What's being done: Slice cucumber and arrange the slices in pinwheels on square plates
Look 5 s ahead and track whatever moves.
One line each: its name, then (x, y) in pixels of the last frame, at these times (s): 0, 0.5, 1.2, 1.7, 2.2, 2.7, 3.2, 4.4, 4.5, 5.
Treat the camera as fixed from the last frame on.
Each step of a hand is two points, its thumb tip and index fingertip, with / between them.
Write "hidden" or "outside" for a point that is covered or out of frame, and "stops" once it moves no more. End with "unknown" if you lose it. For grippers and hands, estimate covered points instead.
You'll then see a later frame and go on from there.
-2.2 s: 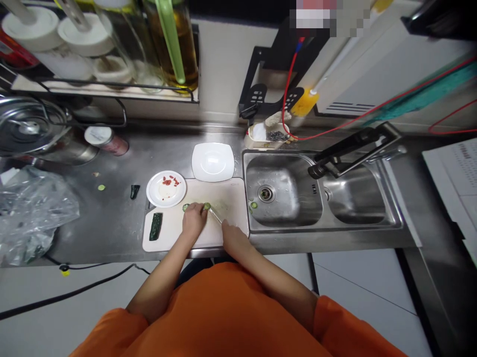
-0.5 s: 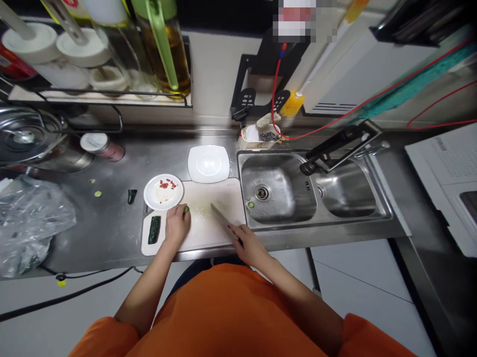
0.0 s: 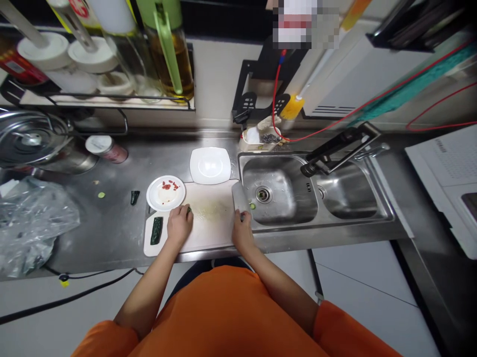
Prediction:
white square plate: (210, 166) (210, 166) (211, 165) (213, 172) (214, 199) stops
thin cucumber slice: hidden hidden hidden hidden hidden hidden hidden (191, 213) (198, 213) (208, 208)
left hand: (189, 212)/(190, 204) (189, 212)/(190, 204) (195, 177)/(192, 175) (198, 186)/(194, 184) (198, 213)/(193, 208) (200, 215)/(194, 209) (183, 214)/(178, 209) (191, 212)/(188, 212) (197, 212)/(195, 211) (204, 204)/(206, 210)
right hand: (242, 226)/(238, 209) (241, 222)/(238, 209) (231, 170)/(232, 169) unknown

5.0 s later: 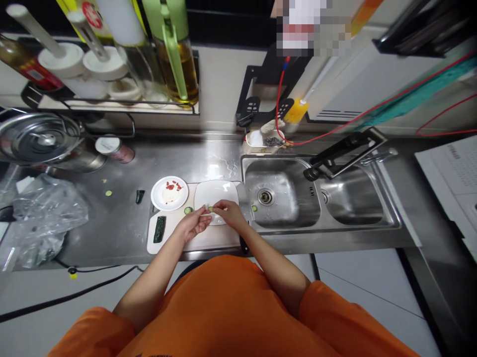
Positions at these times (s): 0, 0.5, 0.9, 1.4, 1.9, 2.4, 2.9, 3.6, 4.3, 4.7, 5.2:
thin cucumber slice: (209, 209) (213, 206) (215, 199) (216, 187) stops
left hand: (205, 205)/(208, 211) (212, 208)/(211, 204) (216, 201)/(213, 200) (212, 186)/(214, 186) (213, 184)/(214, 183) (213, 185)/(215, 184) (213, 184)/(215, 184) (185, 214)/(184, 211) stops
right hand: (212, 207)/(213, 209) (217, 208)/(215, 210) (220, 203)/(218, 206) (220, 190)/(218, 193) (220, 189)/(222, 189) (219, 198)/(215, 190) (219, 198)/(215, 190) (223, 207)/(220, 202) (222, 213)/(219, 208) (221, 213)/(217, 209) (195, 211)/(191, 210)

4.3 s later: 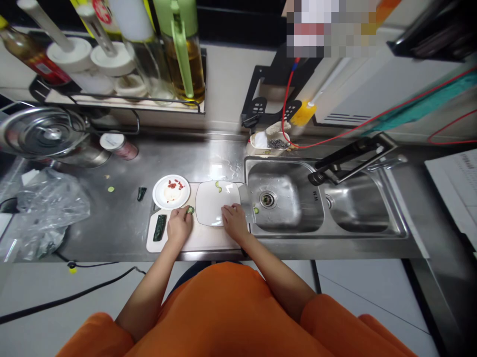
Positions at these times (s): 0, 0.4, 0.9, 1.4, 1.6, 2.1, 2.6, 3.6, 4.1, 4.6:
thin cucumber slice: hidden hidden hidden (185, 208) (186, 209) (205, 208) (219, 200) (219, 187) stops
left hand: (189, 213)/(189, 206) (187, 212)/(187, 207) (187, 212)/(186, 207) (185, 213)/(186, 208) (184, 214)/(183, 210) (201, 205)/(205, 208) (214, 203)/(216, 199) (215, 188)/(215, 188) stops
right hand: (223, 214)/(220, 209) (222, 214)/(219, 210) (196, 211)/(193, 209) (190, 211)/(188, 212) (190, 210)/(189, 212) (208, 206)/(208, 207) (220, 199)/(220, 200) (223, 184)/(222, 186) stops

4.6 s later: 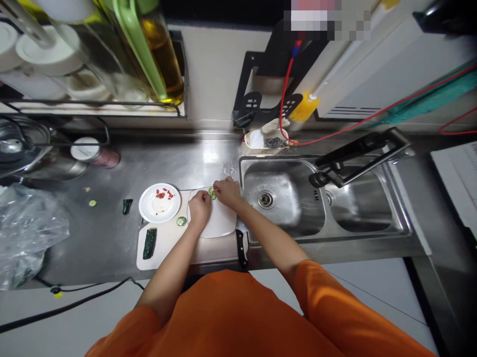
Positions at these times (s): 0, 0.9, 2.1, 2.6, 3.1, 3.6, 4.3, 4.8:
thin cucumber slice: hidden hidden hidden (202, 224) (213, 225) (225, 215) (227, 208) (231, 208)
left hand: (207, 196)/(209, 194) (207, 195)/(210, 196) (179, 223)/(178, 221) (201, 226)/(198, 223) (211, 222)/(214, 224) (224, 217)/(221, 215) (225, 210)/(225, 208) (226, 211)/(227, 211)
right hand: (216, 189)/(215, 190) (218, 191)/(217, 192) (220, 225)/(218, 227) (208, 221)/(206, 220) (216, 222)/(214, 223) (229, 214)/(226, 213) (230, 204)/(230, 206) (235, 215)/(233, 208)

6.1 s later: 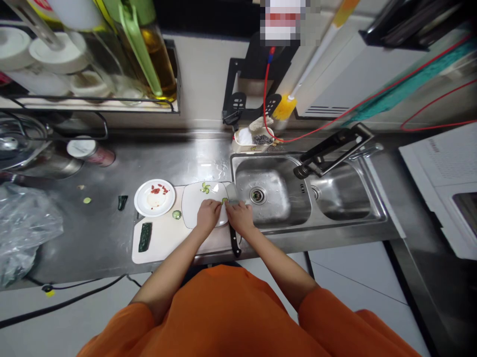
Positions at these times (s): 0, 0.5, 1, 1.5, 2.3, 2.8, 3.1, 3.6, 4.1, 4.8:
thin cucumber slice: hidden hidden hidden hidden (210, 221) (221, 211) (223, 202) stops
left hand: (220, 205)/(222, 204) (193, 211)/(195, 207) (174, 216)/(174, 212) (175, 216)/(174, 215) (209, 215)/(210, 221) (218, 211)/(217, 208) (220, 203)/(219, 201) (219, 201)/(220, 199) stops
right hand: (229, 210)/(226, 199) (228, 210)/(226, 201) (217, 218)/(215, 209) (216, 220)/(214, 215) (214, 218)/(212, 221) (223, 211)/(222, 214) (226, 205)/(225, 207) (228, 205)/(227, 207) (228, 203)/(227, 206) (228, 202)/(228, 203)

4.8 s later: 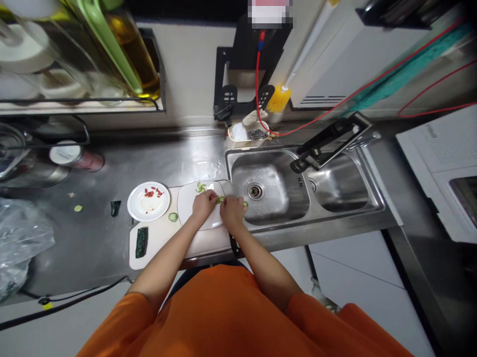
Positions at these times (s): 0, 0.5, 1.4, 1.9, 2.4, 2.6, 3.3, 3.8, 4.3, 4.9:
left hand: (216, 198)/(217, 197) (216, 197)/(218, 198) (216, 201)/(217, 202) (213, 203)/(215, 201) (214, 205)/(216, 203) (214, 206)/(216, 203) (183, 214)/(185, 211) (171, 219)/(171, 214) (172, 218)/(170, 219) (194, 217)/(192, 220)
right hand: (224, 201)/(225, 202) (224, 201)/(224, 202) (224, 201)/(224, 202) (224, 202)/(222, 199) (223, 203)/(218, 199) (223, 203)/(218, 199) (230, 214)/(223, 209) (214, 226)/(209, 225) (211, 227)/(207, 226) (200, 217)/(199, 220)

